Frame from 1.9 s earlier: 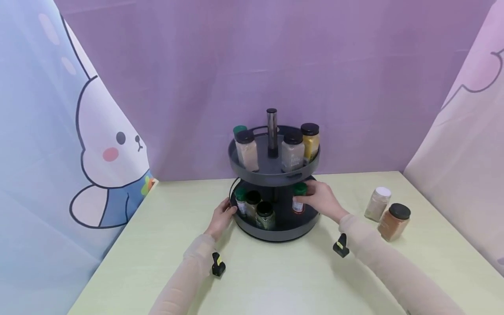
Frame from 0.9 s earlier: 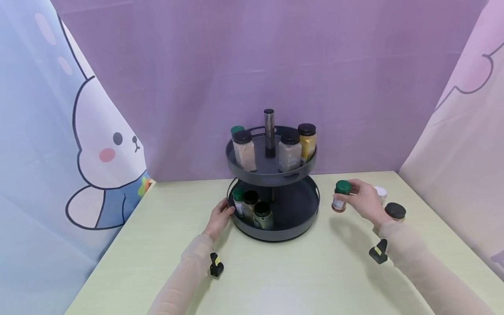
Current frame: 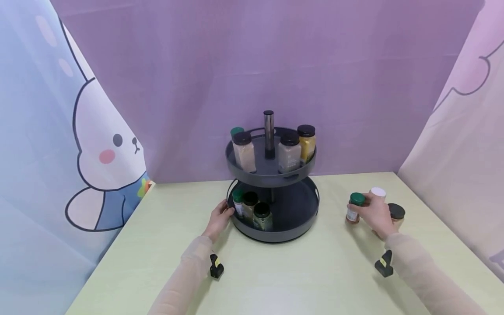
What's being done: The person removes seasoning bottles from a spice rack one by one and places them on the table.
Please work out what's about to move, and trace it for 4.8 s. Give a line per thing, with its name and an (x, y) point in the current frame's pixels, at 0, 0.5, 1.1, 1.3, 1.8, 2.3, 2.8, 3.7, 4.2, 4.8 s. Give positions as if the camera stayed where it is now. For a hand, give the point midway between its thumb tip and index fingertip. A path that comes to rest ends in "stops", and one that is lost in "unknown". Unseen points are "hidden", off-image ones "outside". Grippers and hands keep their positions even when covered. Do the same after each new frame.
right hand: (351, 200) (353, 205) (356, 206) (356, 206) (356, 202) (356, 189) (330, 188) (315, 201) (313, 205) (313, 205)

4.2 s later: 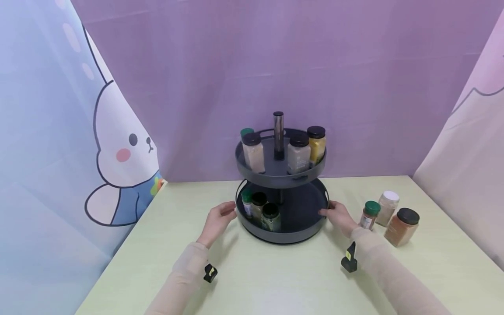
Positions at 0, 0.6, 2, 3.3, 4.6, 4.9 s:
green-capped bottle of pale spice: (247, 202) (247, 202) (248, 202) (239, 190) (212, 193) (206, 196)
left hand: (234, 207) (236, 199) (250, 204) (240, 188) (211, 190) (206, 193)

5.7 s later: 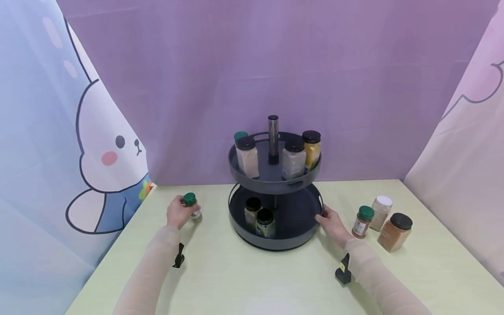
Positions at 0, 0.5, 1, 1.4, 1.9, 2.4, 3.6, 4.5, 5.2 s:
left hand: (191, 203) (191, 204) (190, 205) (191, 205) (189, 197) (203, 189) (249, 209) (254, 213) (254, 212)

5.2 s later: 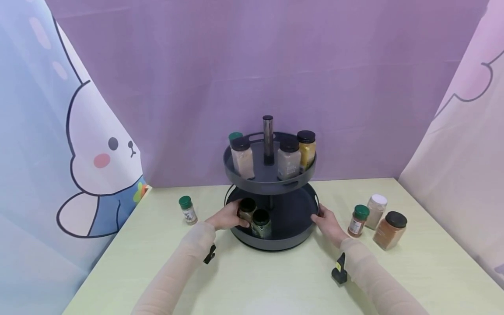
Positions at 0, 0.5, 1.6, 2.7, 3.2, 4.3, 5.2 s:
slim black-lidded jar of brownish spice: (247, 212) (244, 209) (234, 201) (208, 203) (206, 209) stops
left hand: (250, 213) (246, 211) (234, 200) (208, 204) (206, 207) stops

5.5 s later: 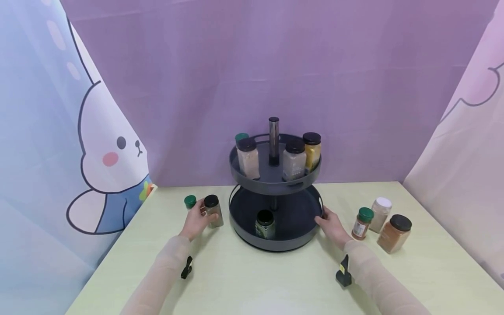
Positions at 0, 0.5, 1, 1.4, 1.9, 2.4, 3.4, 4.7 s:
left hand: (210, 206) (214, 198) (237, 203) (254, 213) (263, 220) (267, 225) (267, 226) (261, 211)

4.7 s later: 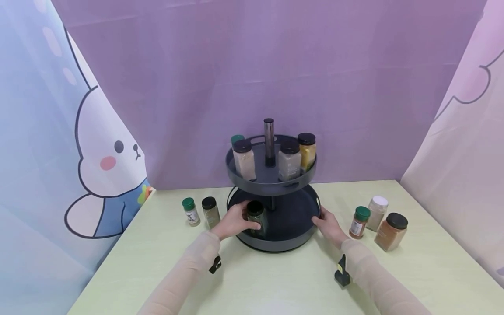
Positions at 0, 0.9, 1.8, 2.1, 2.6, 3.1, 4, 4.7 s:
black-lidded jar of green herbs: (256, 218) (248, 214) (234, 211) (228, 211) (218, 215) (211, 216) (196, 223) (189, 226)
left hand: (258, 212) (248, 208) (236, 206) (230, 208) (219, 210) (212, 212) (196, 217) (189, 220)

